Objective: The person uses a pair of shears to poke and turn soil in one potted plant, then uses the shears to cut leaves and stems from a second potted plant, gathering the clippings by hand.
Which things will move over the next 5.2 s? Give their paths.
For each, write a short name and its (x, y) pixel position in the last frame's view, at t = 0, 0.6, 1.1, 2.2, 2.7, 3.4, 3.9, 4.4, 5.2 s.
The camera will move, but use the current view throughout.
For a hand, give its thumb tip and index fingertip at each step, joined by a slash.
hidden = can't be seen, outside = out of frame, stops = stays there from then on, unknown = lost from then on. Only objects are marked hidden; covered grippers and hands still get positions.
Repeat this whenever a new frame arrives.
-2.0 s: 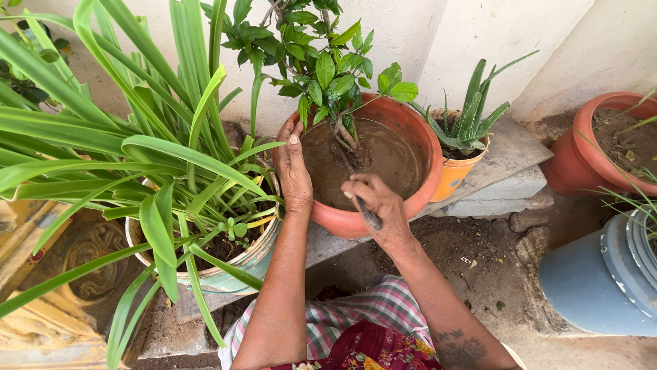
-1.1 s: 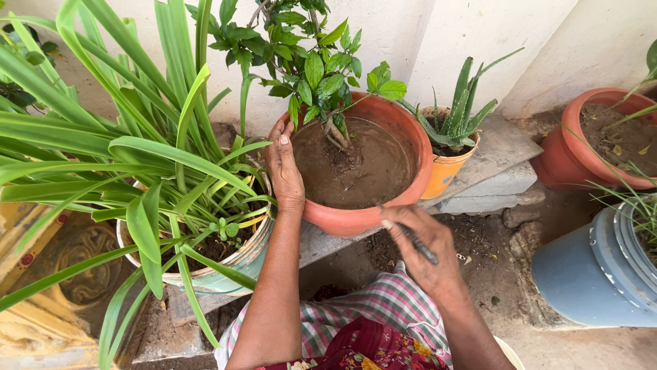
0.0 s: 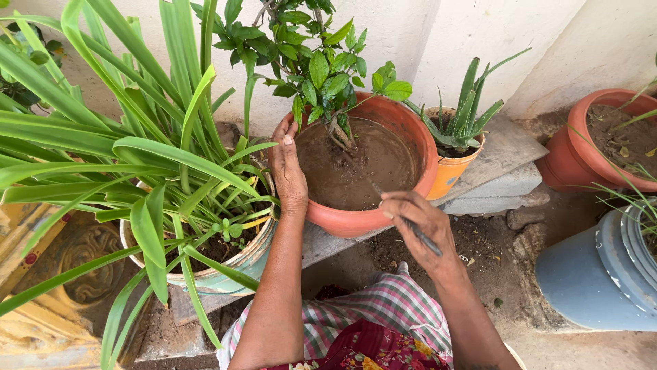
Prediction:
dark metal shears with loop handles: (390, 201) (377, 198) (375, 188) (403, 206) (406, 208) (434, 205) (427, 205) (419, 205) (425, 200)
right hand: (387, 212)/(382, 204) (377, 212)/(371, 202) (372, 195)/(366, 187) (399, 211)/(398, 202) (397, 208)/(393, 202) (430, 198)/(425, 195) (421, 204)/(416, 198) (418, 203)/(410, 199) (414, 204)/(429, 196)

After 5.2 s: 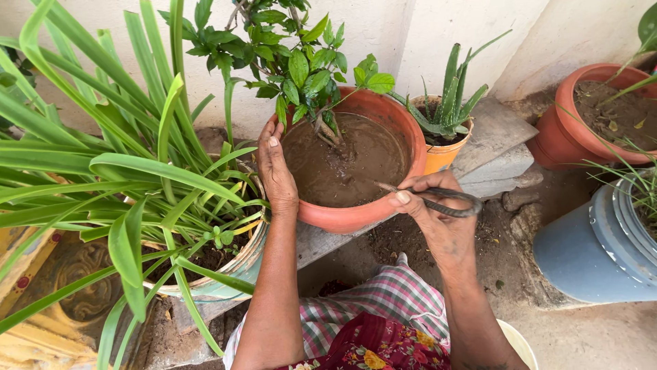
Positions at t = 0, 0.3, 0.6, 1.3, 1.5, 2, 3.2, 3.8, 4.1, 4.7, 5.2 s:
dark metal shears with loop handles: (413, 194) (402, 198) (408, 195) (409, 187) (391, 194) (362, 210) (341, 203) (323, 174) (319, 171) (407, 208) (397, 153)
right hand: (402, 199)/(416, 190) (394, 199)/(402, 192) (403, 197)/(413, 186) (412, 187)/(420, 180) (388, 198)/(389, 188) (365, 229)/(351, 214) (346, 231)/(334, 218) (327, 200)/(314, 183) (321, 190)/(308, 175) (410, 218)/(401, 210) (393, 154)/(392, 147)

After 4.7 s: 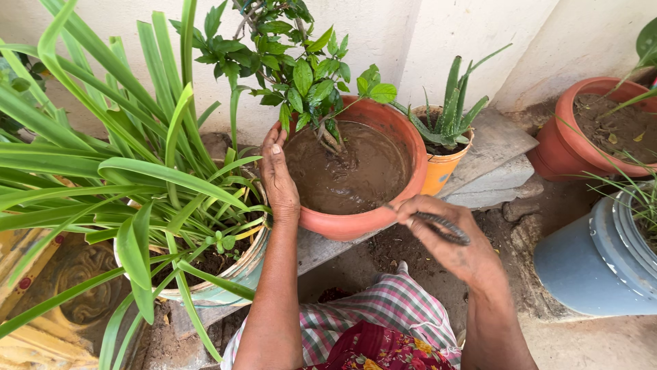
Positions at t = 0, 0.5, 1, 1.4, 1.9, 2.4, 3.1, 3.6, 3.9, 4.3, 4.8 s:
dark metal shears with loop handles: (411, 215) (400, 161) (412, 154) (410, 188) (394, 193) (425, 192) (403, 206) (393, 211) (340, 189) (379, 213) (418, 196)
right hand: (413, 225)/(405, 217) (396, 162)/(395, 155) (411, 158)/(403, 153) (411, 184)/(402, 179) (395, 195)/(387, 192) (423, 194)/(415, 191) (409, 202)/(402, 199) (391, 207)/(384, 204) (344, 189)/(339, 188) (388, 214)/(382, 211) (416, 193)/(410, 186)

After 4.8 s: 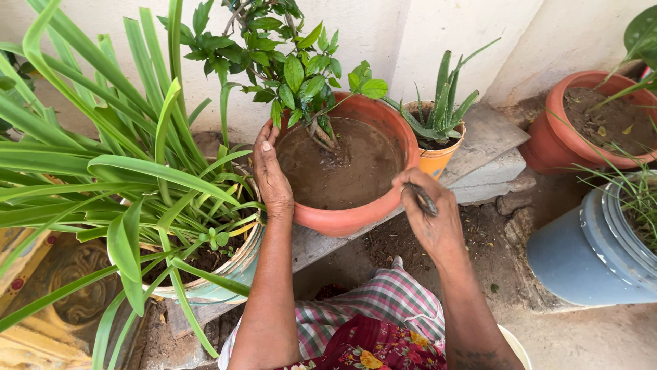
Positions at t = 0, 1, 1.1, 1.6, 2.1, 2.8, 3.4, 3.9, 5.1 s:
dark metal shears with loop handles: (409, 191) (341, 189) (346, 202) (415, 172) (367, 124) (407, 136) (338, 160) (348, 180) (419, 170)
right hand: (407, 188)/(401, 182) (343, 189)/(339, 186) (348, 196)/(344, 195) (415, 170)/(409, 165) (368, 120)/(367, 117) (403, 114)/(404, 123) (348, 145)/(342, 148) (354, 165)/(347, 169) (432, 155)/(424, 161)

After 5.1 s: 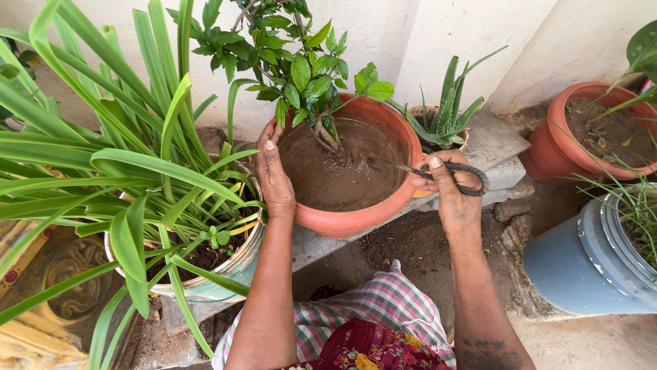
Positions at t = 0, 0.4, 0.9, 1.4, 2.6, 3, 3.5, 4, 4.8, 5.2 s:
dark metal shears with loop handles: (423, 174) (394, 193) (331, 182) (339, 181) (392, 191) (391, 189) (365, 190) (360, 199) (406, 143) (412, 114)
left hand: (266, 140)/(271, 122) (267, 140)/(272, 120) (266, 140)/(270, 120) (265, 140)/(270, 120) (292, 142)/(282, 130) (289, 145)/(280, 132) (279, 146)/(275, 128) (282, 146)/(276, 130) (287, 144)/(278, 133) (289, 145)/(278, 133)
right hand: (436, 160)/(428, 165) (395, 169)/(394, 180) (336, 176)/(328, 177) (334, 181)/(335, 178) (383, 190)/(388, 185) (382, 183)/(384, 184) (357, 171)/(352, 177) (351, 192)/(351, 198) (395, 142)/(395, 139) (422, 93)/(421, 95)

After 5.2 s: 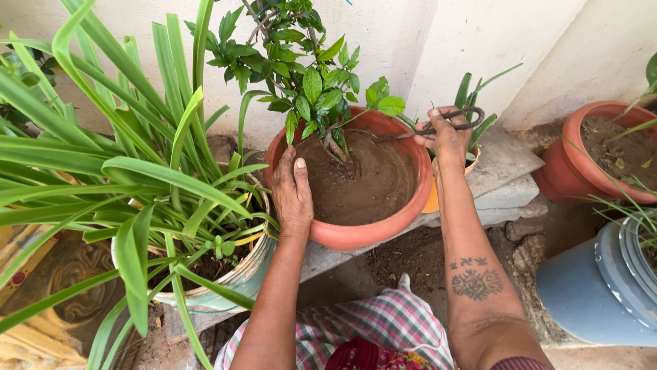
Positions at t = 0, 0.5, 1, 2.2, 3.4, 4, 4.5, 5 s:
dark metal shears with loop handles: (423, 132) (390, 133) (401, 134) (409, 175) (351, 228) (333, 232) (401, 229) (418, 218)
left hand: (300, 161)/(289, 147) (300, 161)/(290, 149) (302, 161)/(292, 149) (299, 162)/(288, 153) (275, 165)/(284, 139) (298, 155)/(282, 151) (297, 181)/(286, 147) (300, 175)/(296, 151)
right hand: (434, 111)/(432, 113) (400, 116)/(398, 118) (407, 119)/(404, 120) (413, 150)/(409, 160) (341, 224)/(338, 221) (324, 228)/(320, 223) (394, 228)/(390, 224) (408, 214)/(404, 210)

